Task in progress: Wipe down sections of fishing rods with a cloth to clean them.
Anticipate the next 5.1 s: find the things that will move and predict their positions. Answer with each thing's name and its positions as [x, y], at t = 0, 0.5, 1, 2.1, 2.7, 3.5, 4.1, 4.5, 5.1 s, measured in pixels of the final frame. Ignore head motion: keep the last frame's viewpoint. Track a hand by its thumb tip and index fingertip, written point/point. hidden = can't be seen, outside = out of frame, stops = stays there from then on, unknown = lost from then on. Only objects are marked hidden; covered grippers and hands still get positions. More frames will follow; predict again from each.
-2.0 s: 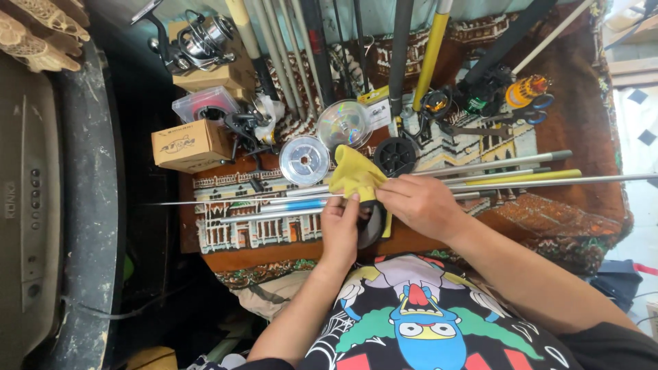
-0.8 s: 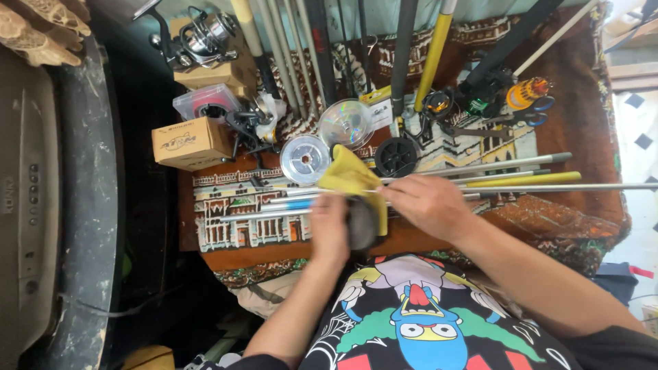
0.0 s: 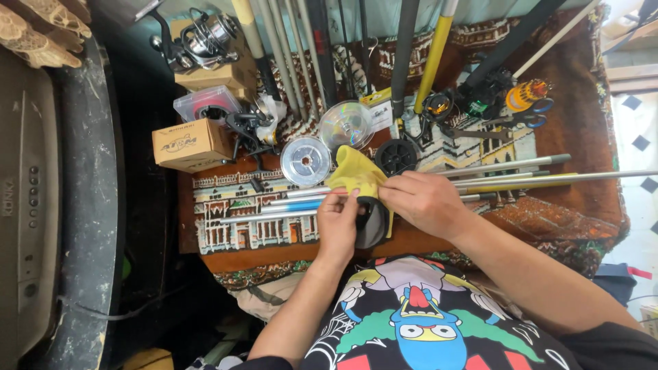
yellow and grey cloth: [362, 191] [361, 194] [346, 199] [361, 197] [361, 194] [365, 195] [365, 200] [363, 198] [363, 194]
thin silver rod section with red tip: [442, 186] [438, 186] [424, 186] [408, 195] [418, 191] [453, 192] [462, 188] [462, 185] [481, 181]
left hand: [357, 190]/[356, 193] [342, 192]/[344, 197] [305, 193]/[308, 199] [350, 204]/[350, 208] [357, 197]/[357, 205] [362, 195]/[365, 205] [344, 193]/[346, 197] [348, 193]/[350, 196] [361, 204]/[356, 194]
right hand: [383, 193]/[377, 191] [404, 193]/[392, 189] [408, 192]/[399, 187] [386, 204]/[378, 197] [382, 200]/[378, 196] [379, 199]/[377, 197] [394, 194]/[387, 190] [389, 194]/[383, 191] [396, 187]/[388, 184]

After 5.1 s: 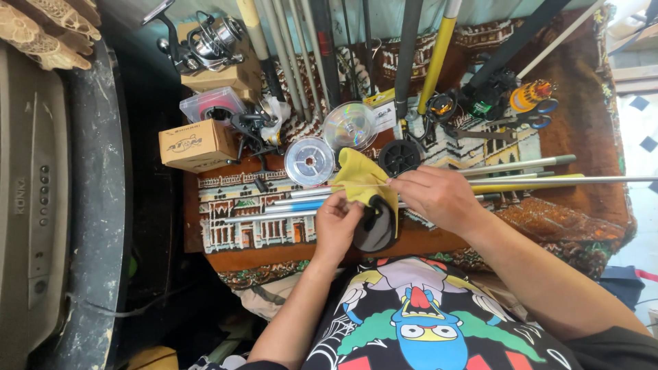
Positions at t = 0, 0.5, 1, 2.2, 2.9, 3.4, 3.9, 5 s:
thin silver rod section with red tip: [483, 181] [499, 176] [498, 179] [452, 191] [413, 195] [408, 200] [408, 198] [425, 189]
left hand: [362, 204]/[358, 194] [382, 212]/[383, 205] [379, 205]/[379, 192] [359, 196]/[359, 195] [342, 193]/[343, 198] [361, 205]/[361, 203] [357, 203]/[356, 203] [331, 194]/[334, 197]
right hand: [398, 187]/[390, 184] [390, 190]/[383, 187] [387, 190]/[385, 189] [384, 200]/[382, 196] [388, 201]/[385, 196] [386, 204]/[384, 199] [394, 202]/[391, 197] [407, 193]/[405, 187]

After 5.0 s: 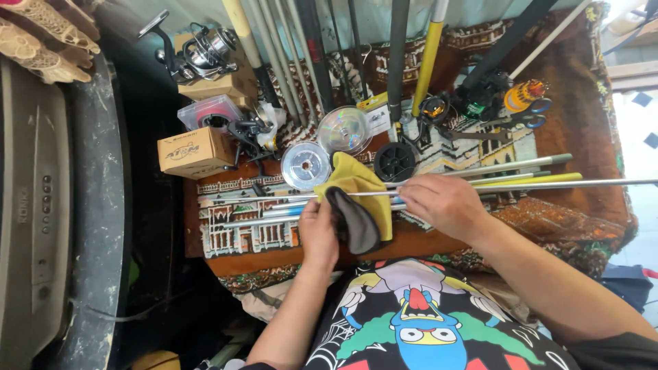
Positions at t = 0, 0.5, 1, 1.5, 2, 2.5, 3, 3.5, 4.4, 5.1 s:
thin silver rod section with red tip: [422, 191] [432, 195] [464, 197] [459, 197] [442, 189] [419, 196] [409, 201] [406, 200] [410, 190] [413, 192]
left hand: [329, 198]/[332, 201] [335, 196]/[341, 201] [366, 204]/[367, 216] [370, 209]/[371, 214] [323, 197]/[328, 197] [353, 201]/[354, 204] [359, 203]/[360, 206] [350, 206]/[352, 208] [326, 190]/[330, 194] [362, 196]/[362, 201]
right hand: [404, 196]/[402, 190] [391, 202]/[388, 199] [382, 208]/[381, 202] [381, 208]/[382, 203] [397, 194]/[395, 192] [382, 204]/[378, 199] [381, 207]/[381, 201] [390, 206]/[388, 200] [399, 194]/[397, 189] [385, 197]/[384, 193]

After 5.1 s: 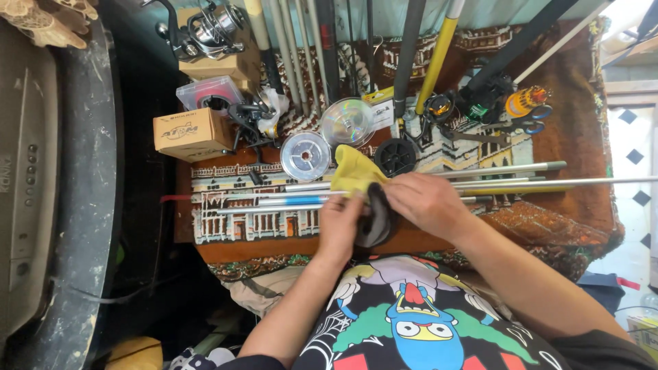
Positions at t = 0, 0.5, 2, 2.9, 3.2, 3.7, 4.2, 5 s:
thin silver rod section with red tip: [413, 189] [427, 190] [408, 191] [408, 189] [410, 187] [404, 190] [422, 191] [452, 178]
left hand: [361, 190]/[361, 196] [358, 197]/[356, 200] [332, 188]/[335, 189] [338, 187]/[340, 185] [330, 188]/[331, 186] [358, 190]/[359, 194] [369, 197]/[366, 201] [342, 201]/[309, 176]
right hand: [386, 192]/[385, 189] [384, 197]/[382, 191] [397, 194]/[394, 188] [390, 194]/[387, 187] [400, 190]/[397, 186] [386, 195]/[384, 190] [383, 198]/[383, 191] [404, 177]/[406, 174]

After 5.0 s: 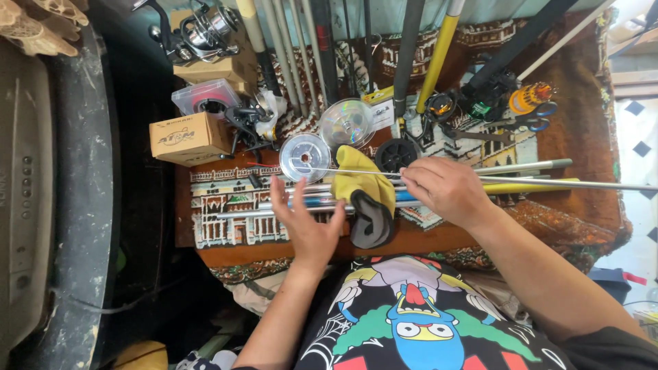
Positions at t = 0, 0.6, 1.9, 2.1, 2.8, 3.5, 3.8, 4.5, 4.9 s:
yellow and grey cloth: [365, 195] [366, 188] [363, 186] [362, 185] [361, 184] [366, 189] [338, 190] [359, 185] [352, 185]
thin silver rod section with red tip: [452, 178] [501, 181] [498, 183] [497, 189] [498, 187] [431, 195] [375, 188] [334, 196] [329, 196]
left hand: [341, 201]/[307, 177] [373, 208]/[360, 178] [371, 211]/[359, 199] [369, 208]/[364, 195] [363, 203]/[364, 196] [370, 209]/[368, 198] [317, 202]/[315, 192] [360, 202]/[358, 192] [340, 202]/[339, 190]
right hand: [404, 177]/[405, 173] [393, 181]/[393, 178] [384, 185]/[372, 185] [382, 188]/[366, 187] [374, 195]/[362, 195] [393, 202]/[389, 190] [440, 185]/[440, 170] [395, 199]/[401, 185] [452, 180]/[466, 156]

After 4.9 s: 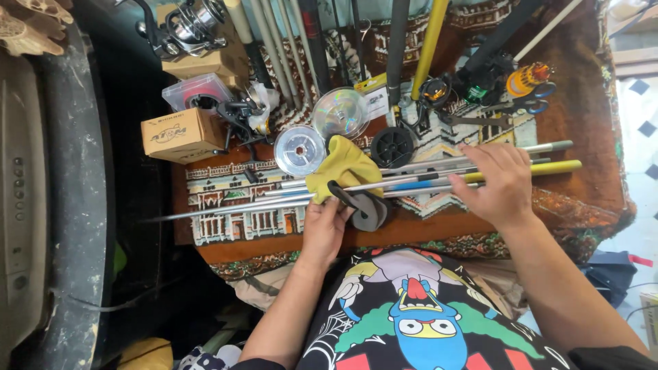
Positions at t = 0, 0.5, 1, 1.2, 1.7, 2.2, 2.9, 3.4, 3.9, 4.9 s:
yellow and grey cloth: [347, 181] [350, 178] [371, 180] [369, 181] [360, 179] [359, 178] [344, 177] [358, 179] [353, 178] [367, 180]
thin silver rod section with red tip: [324, 193] [299, 196] [275, 224] [295, 205] [330, 193] [400, 181] [452, 161] [436, 178] [358, 187] [274, 217]
left hand: [336, 199]/[335, 187] [342, 196]/[340, 184] [399, 210]/[388, 192] [387, 203]/[379, 190] [370, 191]/[367, 183] [365, 187]/[362, 180] [339, 185]/[335, 176] [369, 196]/[365, 186] [358, 189]/[356, 179] [390, 207]/[382, 191]
right hand: [447, 173]/[460, 147] [444, 174]/[433, 171] [408, 189]/[403, 196] [433, 181]/[425, 204] [419, 176]/[409, 173] [423, 170]/[410, 172] [458, 156]/[448, 152] [406, 180]/[398, 177] [424, 168]/[397, 172] [406, 182]/[397, 187]

